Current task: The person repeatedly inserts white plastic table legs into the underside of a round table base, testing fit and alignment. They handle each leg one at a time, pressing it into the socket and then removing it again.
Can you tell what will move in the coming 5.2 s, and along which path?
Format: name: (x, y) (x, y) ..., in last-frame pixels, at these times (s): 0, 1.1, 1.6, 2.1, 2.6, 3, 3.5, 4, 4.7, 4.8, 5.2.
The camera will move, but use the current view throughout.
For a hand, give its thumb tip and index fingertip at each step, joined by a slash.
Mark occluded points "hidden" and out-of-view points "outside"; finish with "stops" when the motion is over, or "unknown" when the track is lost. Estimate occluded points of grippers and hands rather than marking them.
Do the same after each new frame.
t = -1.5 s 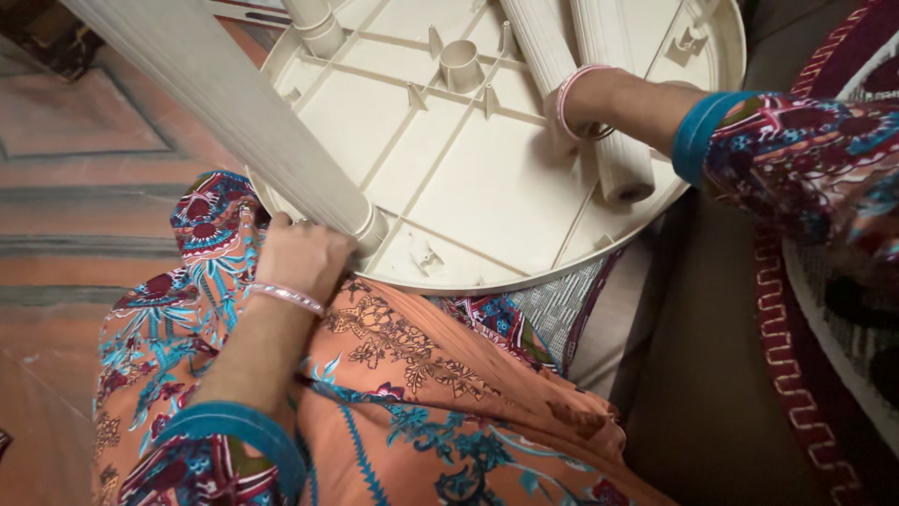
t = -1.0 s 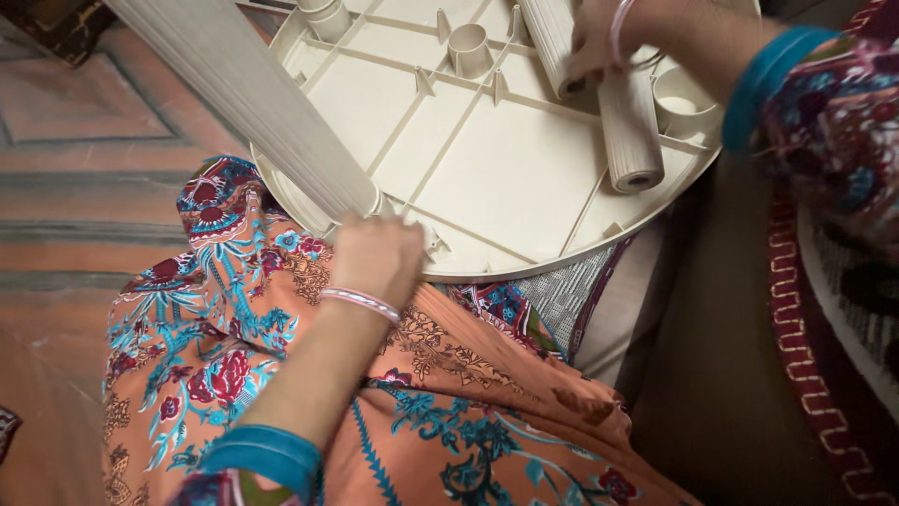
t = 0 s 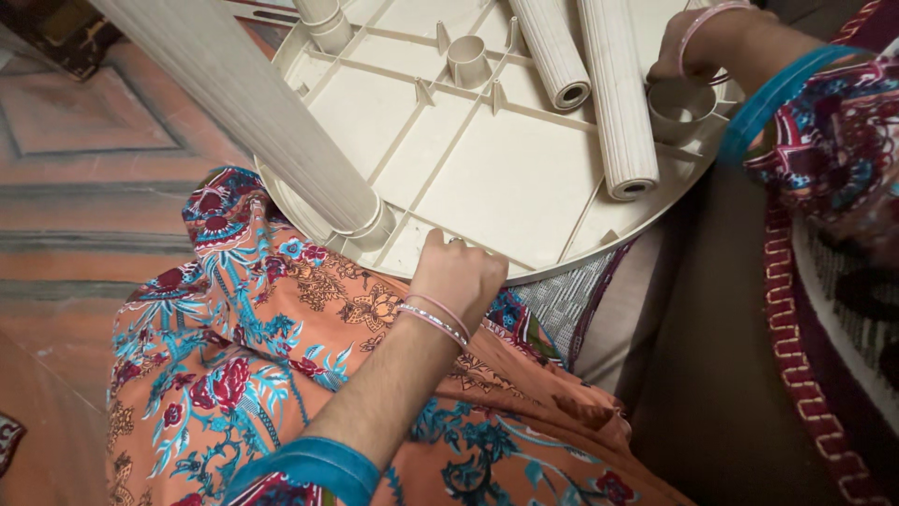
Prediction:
round white plastic table base: (478, 112) (472, 99) (473, 109) (470, 102) (469, 101) (465, 102) (464, 96) (470, 91) stops
white ribbed plastic table leg: (618, 73) (618, 73) (618, 73) (618, 73) (618, 73) (618, 73) (618, 73) (618, 73) (508, 120) (510, 120) (503, 119)
left hand: (483, 275)/(482, 279) (348, 242)/(342, 244) (418, 274)/(413, 281) (427, 274)/(423, 283) (418, 272)/(415, 277) (358, 254)/(355, 260) (301, 231)/(299, 236) (371, 223)/(340, 186) (363, 241)/(342, 203) (363, 238)/(341, 201) (358, 233)/(339, 195)
right hand: (665, 74)/(693, 73) (545, 197)/(563, 186) (615, 136)/(631, 127) (656, 99)/(678, 80) (708, 92)/(695, 80) (705, 118)/(708, 100) (663, 159)/(674, 156) (652, 163)/(675, 159) (493, 143)/(515, 167) (490, 133)/(512, 166) (488, 110)/(493, 148)

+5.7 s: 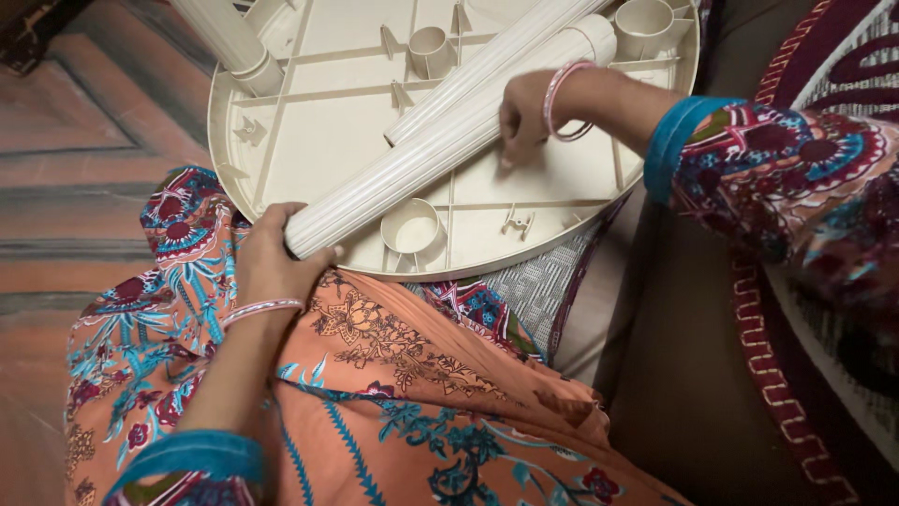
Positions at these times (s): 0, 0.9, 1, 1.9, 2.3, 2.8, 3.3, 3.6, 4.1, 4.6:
white ribbed plastic table leg: (452, 141) (436, 100) (400, 90) (427, 91) (426, 109) (424, 113) (454, 93) (456, 92) (401, 92) (362, 112)
left hand: (336, 249)/(302, 208) (274, 146)/(290, 178) (254, 145)/(281, 171) (395, 215)/(397, 207) (417, 231)/(456, 226) (445, 243)/(441, 245) (444, 254)/(391, 228) (432, 254)/(381, 219) (407, 253)/(369, 222) (381, 235)/(358, 199)
right hand: (511, 175)/(527, 159) (511, 101)/(494, 39) (495, 102)/(481, 36) (421, 2)/(419, 34) (401, 5)/(368, 53) (382, 79)/(414, 100) (415, 81)/(442, 105) (420, 75)/(454, 103) (369, 84)/(397, 69) (359, 79)/(358, 77)

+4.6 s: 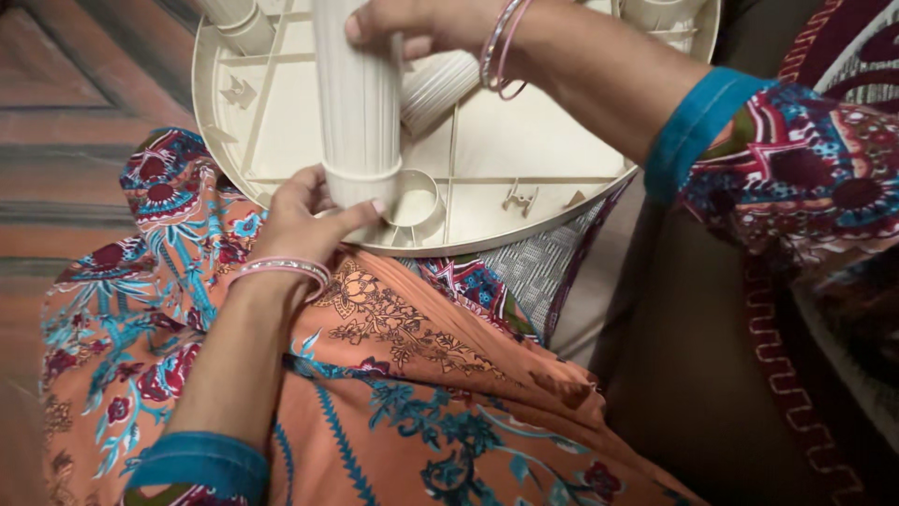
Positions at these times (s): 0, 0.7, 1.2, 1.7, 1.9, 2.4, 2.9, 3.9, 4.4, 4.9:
round white plastic table base: (457, 112) (460, 117) (455, 116) (461, 110) (460, 115) (442, 31) stops
white ribbed plastic table leg: (358, 63) (375, 72) (358, 66) (349, 48) (338, 39) (302, 38) (302, 35) (301, 40) (295, 32) (300, 32)
left hand: (380, 209)/(355, 170) (377, 231)/(351, 184) (384, 237)/(362, 189) (387, 243)/(365, 195) (388, 244)/(367, 196) (395, 241)/(366, 193) (400, 257)/(371, 201) (396, 262)/(371, 203) stops
right hand: (357, 36)/(356, 34) (383, 60)/(393, 50) (379, 98)/(368, 28) (385, 125)/(350, 27) (389, 142)/(350, 39) (392, 173)/(361, 115) (391, 174)/(357, 113) stops

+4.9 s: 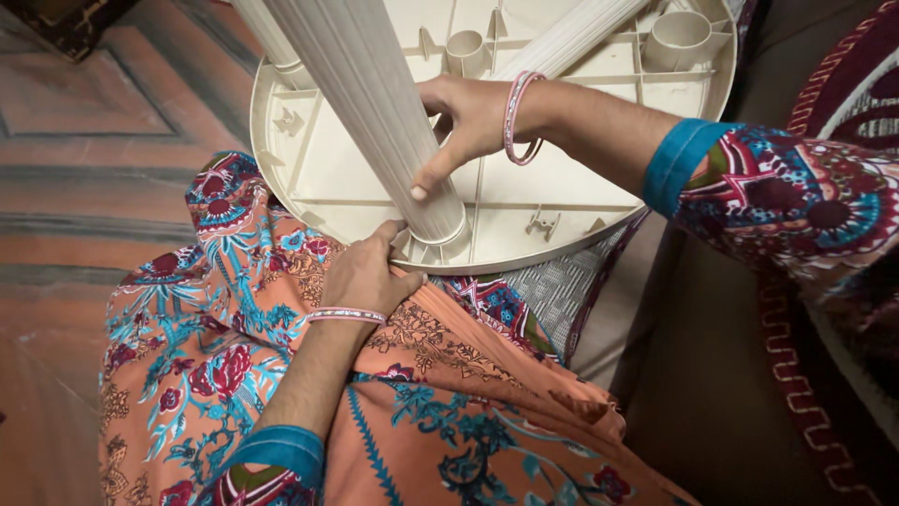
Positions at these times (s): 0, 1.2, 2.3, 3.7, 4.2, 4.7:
round white plastic table base: (475, 73) (476, 92) (474, 89) (482, 132) (483, 132) (473, 134)
white ribbed plastic table leg: (362, 77) (241, 77) stops
left hand: (420, 280)/(402, 224) (415, 275)/(408, 262) (484, 293)/(460, 291) (383, 245)/(378, 238) (512, 267)/(497, 271) (473, 266)/(471, 274)
right hand: (424, 196)/(391, 144) (587, 125)/(597, 85) (648, 104)/(650, 87) (571, 164)/(582, 150) (555, 173)/(571, 151) (529, 190)/(560, 163)

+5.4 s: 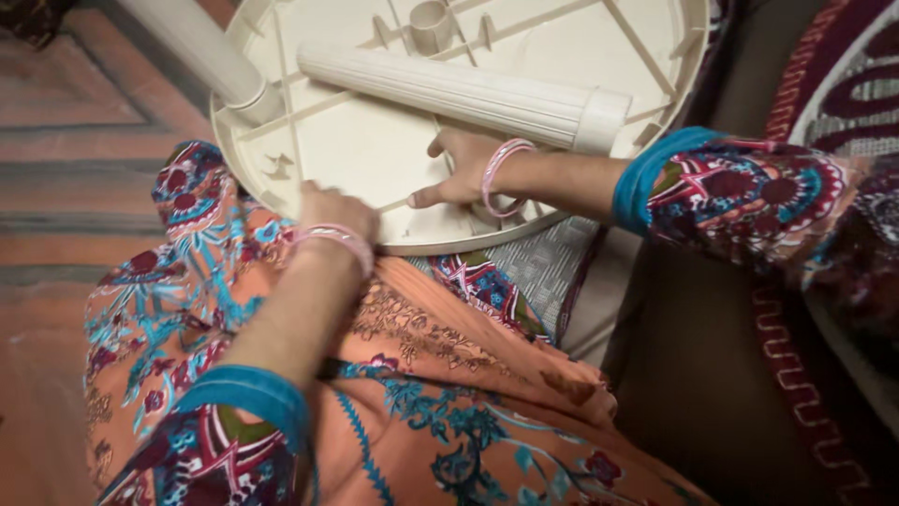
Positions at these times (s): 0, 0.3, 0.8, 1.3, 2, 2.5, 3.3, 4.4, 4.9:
round white plastic table base: (449, 67) (437, 60) (415, 56) (442, 51) (462, 75) (467, 80) (479, 57) stops
white ribbed plastic table leg: (466, 91) (466, 91) (466, 91) (460, 92) (458, 124) (438, 136) (410, 57) (378, 72) (358, 69)
left hand: (359, 234)/(359, 228) (463, 289)/(450, 233) (473, 251)/(480, 243) (471, 233)/(475, 230) (478, 267)/(456, 249) (385, 270)/(381, 249) (317, 169)/(363, 195) (402, 192)/(353, 158) (415, 201)/(357, 160)
right hand: (418, 211)/(439, 154) (419, 207)/(441, 161) (440, 99)/(441, 68) (489, 79)/(533, 102) (465, 142)/(507, 135) (428, 144)/(479, 147) (405, 9)/(385, 60) (365, 104)/(385, 62) (359, 158)/(403, 33)

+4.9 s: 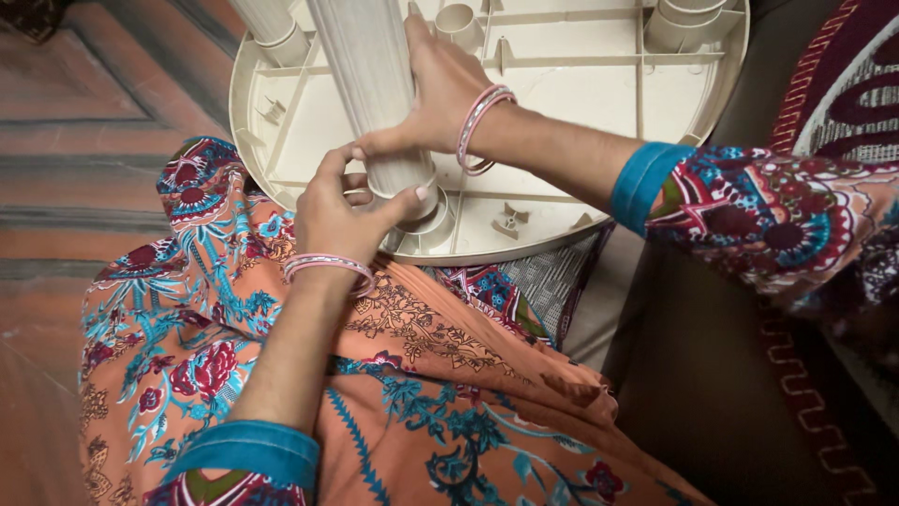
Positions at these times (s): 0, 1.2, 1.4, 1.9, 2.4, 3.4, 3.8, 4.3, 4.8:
round white plastic table base: (492, 70) (475, 58) (475, 61) (479, 68) stops
white ribbed plastic table leg: (368, 63) (315, 56) (316, 60) (320, 61) (313, 66) (323, 67) (308, 62) (301, 58) (299, 50)
left hand: (421, 200)/(363, 156) (425, 215)/(369, 172) (425, 217)/(373, 176) (429, 226)/(375, 185) (427, 230)/(370, 185) (423, 231)/(377, 198) (423, 234)/(372, 203) stops
right hand: (365, 154)/(414, 28) (421, 204)/(373, 114) (417, 205)/(366, 119) (427, 212)/(374, 130) (427, 215)/(375, 130) (423, 213)/(389, 141) (424, 220)/(393, 143) (422, 220)/(389, 138) (426, 219)/(384, 149)

